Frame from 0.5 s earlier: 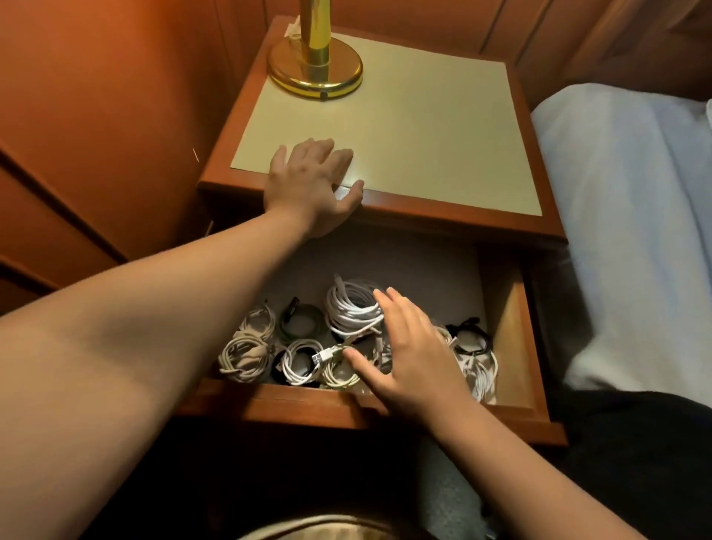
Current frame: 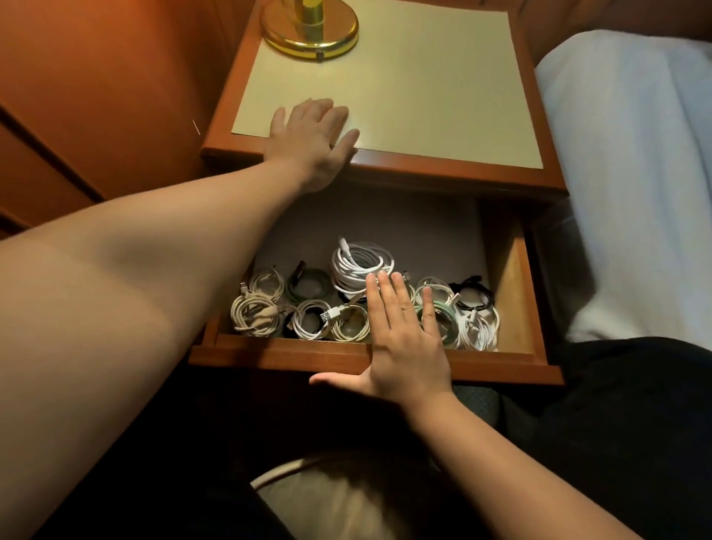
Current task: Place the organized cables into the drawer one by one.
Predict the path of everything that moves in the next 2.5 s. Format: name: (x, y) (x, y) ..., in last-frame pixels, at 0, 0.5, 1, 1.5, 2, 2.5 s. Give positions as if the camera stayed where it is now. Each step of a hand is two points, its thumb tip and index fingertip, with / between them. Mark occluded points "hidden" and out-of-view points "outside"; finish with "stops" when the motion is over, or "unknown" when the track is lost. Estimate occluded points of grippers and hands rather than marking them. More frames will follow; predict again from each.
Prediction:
wooden nightstand drawer: (376, 294) (380, 290) (375, 290) (369, 263) (368, 260) (380, 233)
left hand: (353, 131)/(341, 108) (334, 134)/(302, 96) stops
right hand: (313, 378)/(374, 280) (314, 371)/(374, 276) (317, 369)/(371, 275) (313, 318)/(367, 231) (357, 315)/(416, 247) (369, 257)/(424, 183)

